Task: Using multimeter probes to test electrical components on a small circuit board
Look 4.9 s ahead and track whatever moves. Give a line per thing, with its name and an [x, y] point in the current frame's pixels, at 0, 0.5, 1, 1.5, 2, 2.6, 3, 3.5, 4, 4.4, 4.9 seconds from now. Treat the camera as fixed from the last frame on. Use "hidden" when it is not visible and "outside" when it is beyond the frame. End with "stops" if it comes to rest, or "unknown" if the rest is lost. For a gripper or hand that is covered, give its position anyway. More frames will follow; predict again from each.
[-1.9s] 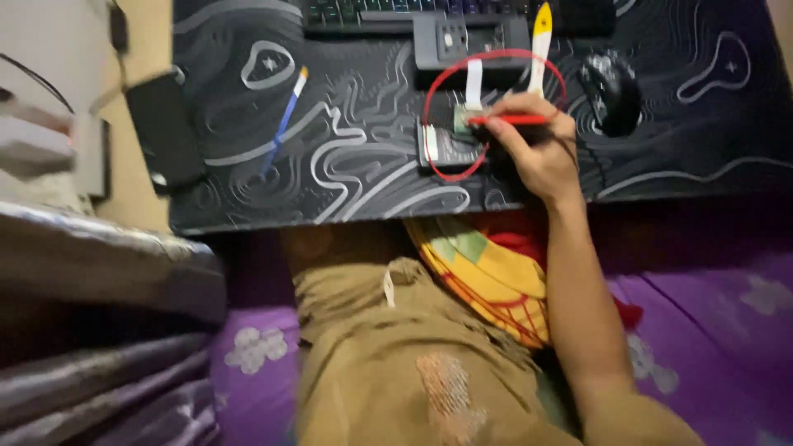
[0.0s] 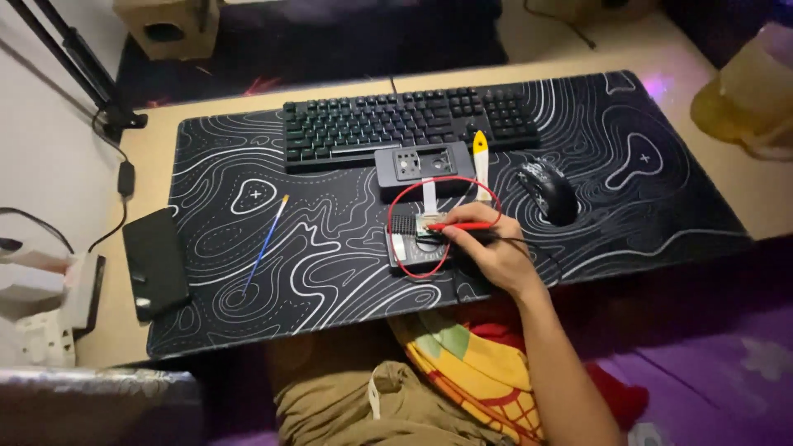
red multimeter probe: [462, 225] [464, 224] [466, 223] [456, 201] [446, 205] [443, 187] [444, 182] [432, 175] [404, 199] [404, 205] [407, 213]
black multimeter probe: [478, 235] [479, 234] [483, 232] hidden hidden [470, 217] [486, 221] [493, 218] stops

